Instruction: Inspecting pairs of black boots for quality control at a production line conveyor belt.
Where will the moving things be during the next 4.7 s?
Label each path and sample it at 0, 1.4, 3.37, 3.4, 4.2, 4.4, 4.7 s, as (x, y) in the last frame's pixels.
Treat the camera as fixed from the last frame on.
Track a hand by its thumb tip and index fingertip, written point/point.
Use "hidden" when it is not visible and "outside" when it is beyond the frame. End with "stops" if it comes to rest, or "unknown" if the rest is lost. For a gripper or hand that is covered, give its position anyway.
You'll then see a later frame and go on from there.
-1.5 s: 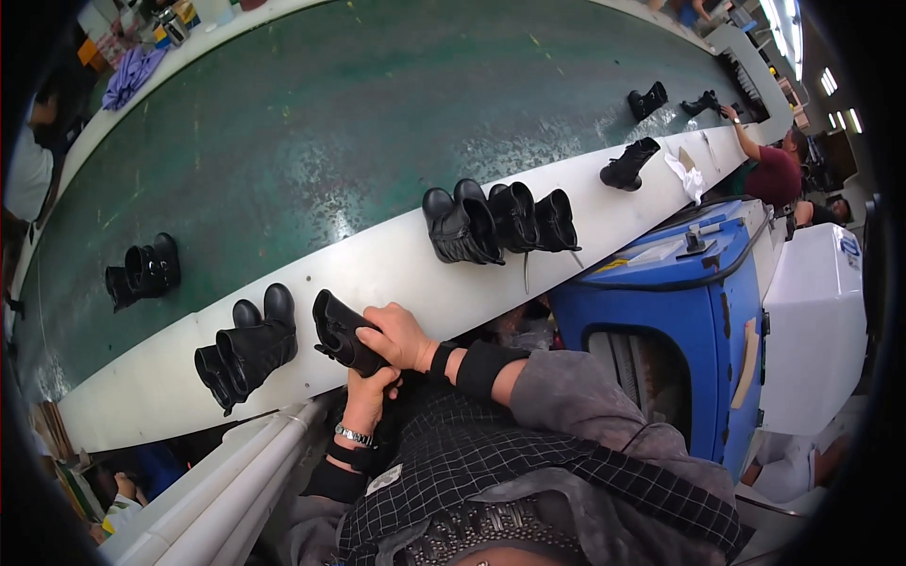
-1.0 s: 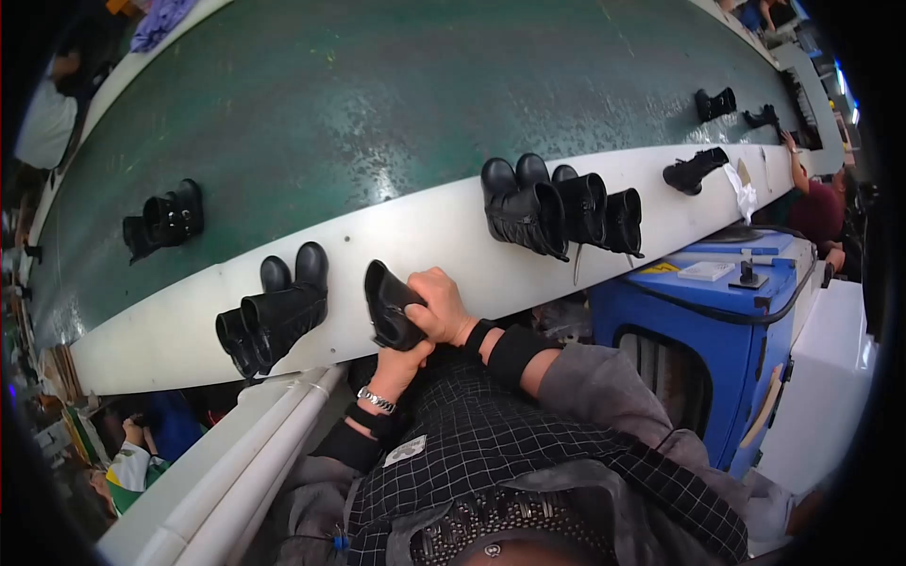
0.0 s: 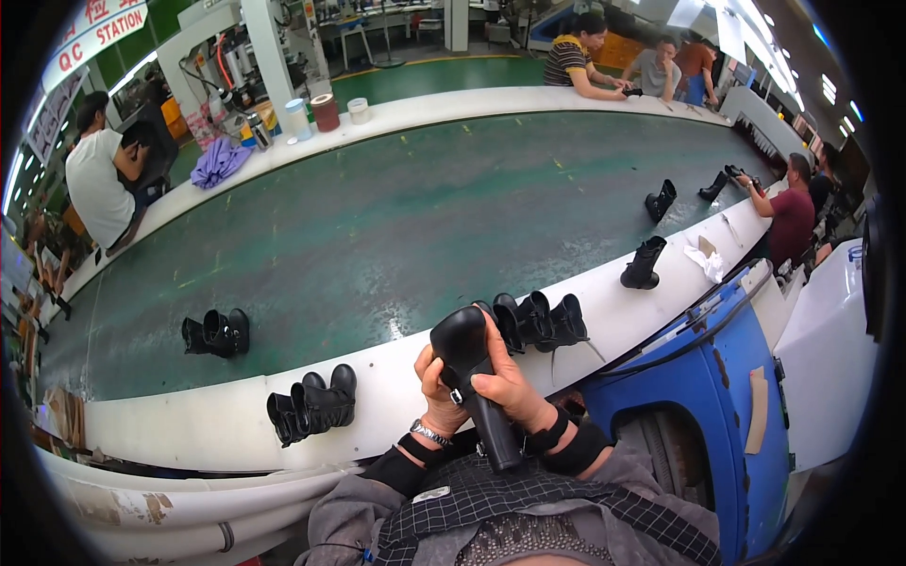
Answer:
black leather buckled boot: (474, 379) (453, 429) (481, 377) (479, 381) (489, 402) stops
left hand: (487, 373)/(441, 362) (473, 413)/(481, 415) (452, 367)/(462, 371) (452, 365)/(456, 368) (478, 380)/(443, 346) (479, 381)/(452, 348) (481, 383)/(455, 348)
right hand: (476, 380)/(476, 307) (456, 432)/(452, 403) (470, 398)/(469, 373) (473, 402)/(473, 372) (488, 404)/(481, 376) (475, 428)/(485, 382) (472, 438)/(479, 390)

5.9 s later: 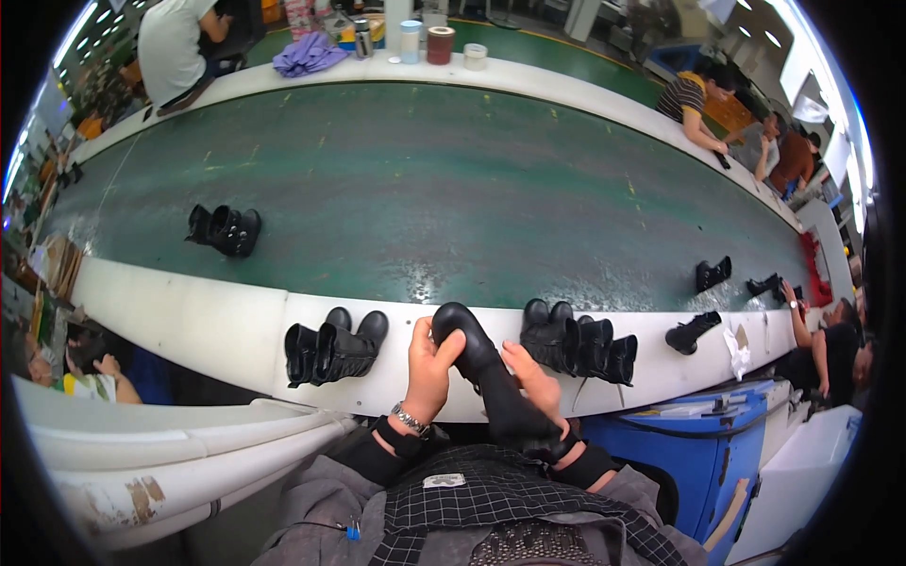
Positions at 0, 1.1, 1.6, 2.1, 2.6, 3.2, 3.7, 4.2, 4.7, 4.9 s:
black leather buckled boot: (493, 379) (219, 112) hidden hidden hidden hidden hidden hidden hidden hidden
black quilted buckled boot: (353, 348) (353, 348) (353, 348) (342, 349) (353, 347) (418, 334) (423, 329) (425, 334) (466, 351) (472, 350)
black quilted buckled boot: (548, 338) (548, 338) (548, 338) (548, 338) (547, 335) (531, 318) (539, 320) (546, 318) (540, 317) (512, 333)
left hand: (458, 338)/(450, 331) (402, 382)/(397, 374) (376, 393)/(364, 387) (355, 372)/(337, 361) (369, 354)/(359, 346) (406, 349)/(427, 335) (413, 349)/(438, 326) (437, 367)/(426, 324) (449, 343)/(432, 300) (457, 347)/(436, 288)
right hand: (497, 384)/(502, 358) (233, 133)/(251, 102) (430, 388)/(433, 387) (527, 381)/(549, 364) (522, 347)/(528, 340) (528, 345)/(506, 323) (534, 353)/(506, 326) (520, 365)/(519, 315) (513, 364)/(521, 308) (535, 348)/(521, 313)

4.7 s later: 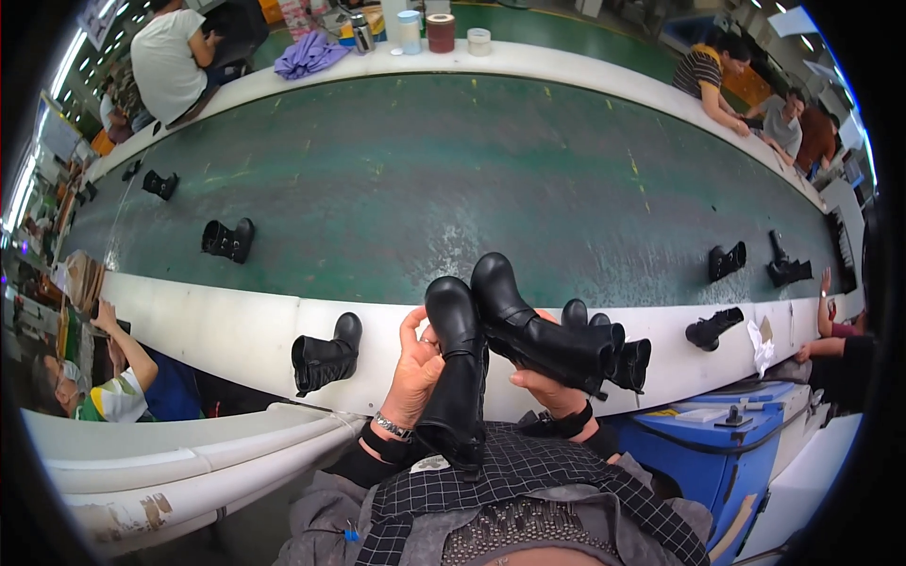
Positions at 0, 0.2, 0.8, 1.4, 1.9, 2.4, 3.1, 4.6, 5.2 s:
black quilted buckled boot: (456, 371) (460, 371) (461, 383) (423, 302) (430, 300) (433, 296) (433, 292) (433, 292) (446, 298)
black quilted buckled boot: (538, 331) (507, 350) (495, 362) (500, 290) (499, 296) (504, 295) (501, 292) (507, 295) (529, 324)
left hand: (443, 358)/(431, 311) (450, 364)/(435, 298) (443, 368)/(436, 309) (400, 331)/(419, 323) (414, 333)/(422, 326) (417, 331)/(425, 325) (418, 332)/(426, 323) (462, 319)/(417, 305) (454, 359)/(450, 313)
right hand: (514, 375)/(524, 316) (537, 360)/(522, 324) (506, 361)/(497, 304) (525, 315)/(506, 313) (516, 323)/(500, 322) (518, 323)/(502, 323) (514, 324)/(499, 320) (484, 323)/(523, 286) (551, 322)/(533, 301)

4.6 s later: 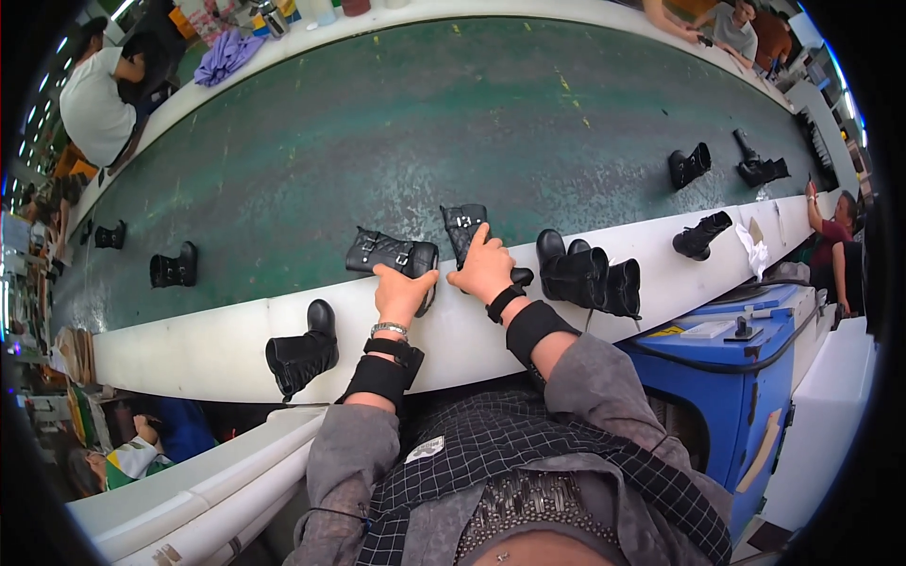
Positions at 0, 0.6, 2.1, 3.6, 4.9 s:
black quilted buckled boot: (394, 258) (406, 264) (373, 310) (368, 340) hidden
black quilted buckled boot: (474, 241) (502, 269) (499, 290) (507, 292) (338, 201)
left hand: (433, 276)/(384, 273) (431, 322)/(417, 275) (390, 341)/(392, 292) (404, 373)/(353, 305) (324, 361)/(301, 346)
right hand: (458, 276)/(489, 228) (524, 261)/(501, 242) (500, 304)/(484, 272) (498, 337)/(493, 264) (343, 185)/(329, 163)

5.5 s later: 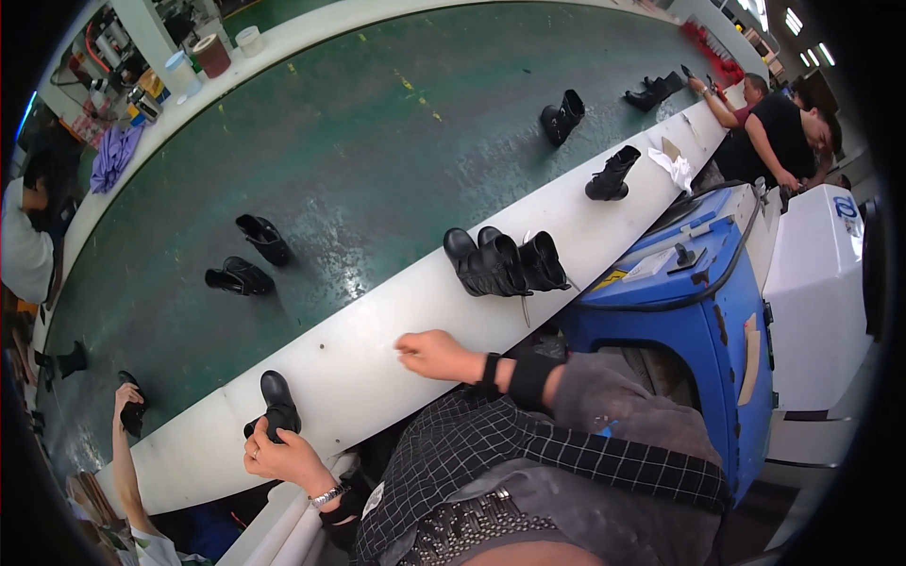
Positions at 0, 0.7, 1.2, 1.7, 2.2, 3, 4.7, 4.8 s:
black quilted buckled boot: (276, 410) (388, 346) (383, 352) (345, 358) (331, 370) (338, 373) (396, 365) (400, 366)
black quilted buckled boot: (483, 263) (490, 270) (466, 311) (441, 318) (394, 347) (413, 339) (424, 372) (427, 376)
left hand: (277, 437)/(261, 425) (383, 374)/(368, 349) (406, 380)/(376, 349) (344, 367)/(361, 344) (332, 384)/(345, 353) (367, 383)/(350, 359) (357, 337)/(376, 333) (358, 339)/(379, 334)
right hand: (404, 356)/(399, 345) (466, 292)/(478, 272) (458, 337)/(462, 324) (455, 329)/(436, 312) (435, 332)/(406, 327) (428, 352)/(419, 321) (405, 312)/(391, 326) (410, 312)/(394, 324)

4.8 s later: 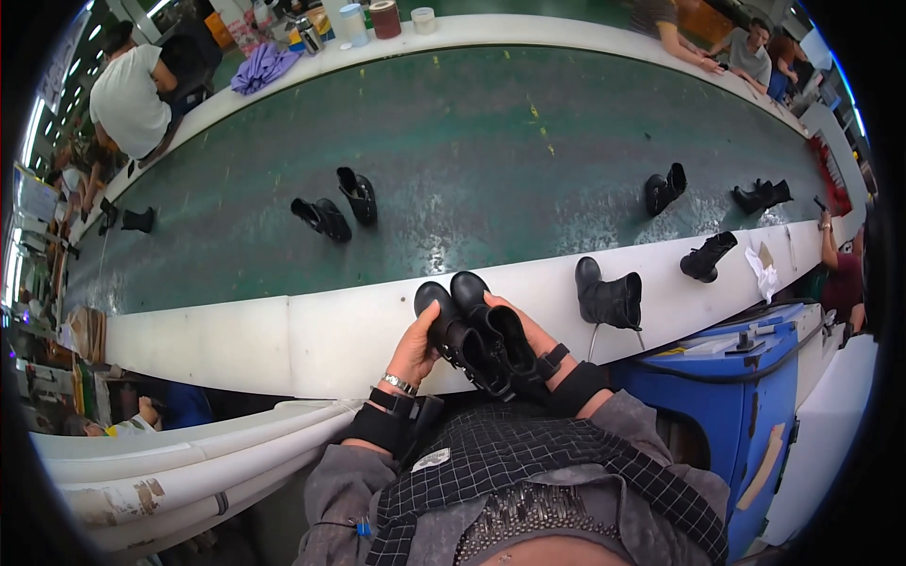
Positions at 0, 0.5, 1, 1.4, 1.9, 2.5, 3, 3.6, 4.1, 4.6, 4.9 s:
black quilted buckled boot: (460, 341) (413, 289) (404, 290) (405, 288) (410, 285) (415, 283) (417, 277) (413, 284) (444, 285) (442, 293) (442, 298)
black quilted buckled boot: (495, 330) (486, 285) (481, 275) (479, 275) (483, 273) (487, 269) (483, 262) (463, 272) (481, 283) (479, 290) (477, 295)
left hand: (434, 302)/(453, 309) (384, 316)/(402, 307) (380, 330)/(403, 317) (383, 327)/(406, 317) (388, 323)/(411, 315) (394, 319)/(415, 311) (396, 315)/(415, 306) (393, 311)/(422, 306) (424, 310)/(454, 319) (423, 320)/(454, 326) (422, 327)/(452, 333)
right hand: (490, 298)/(471, 305) (531, 286)/(507, 286) (512, 304)/(495, 300) (507, 304)/(491, 302) (511, 302)/(495, 302) (512, 297)/(495, 297) (509, 292)/(495, 289) (499, 290)/(471, 299) (509, 301)/(477, 313) (507, 309)/(475, 323) (507, 313)/(474, 327)

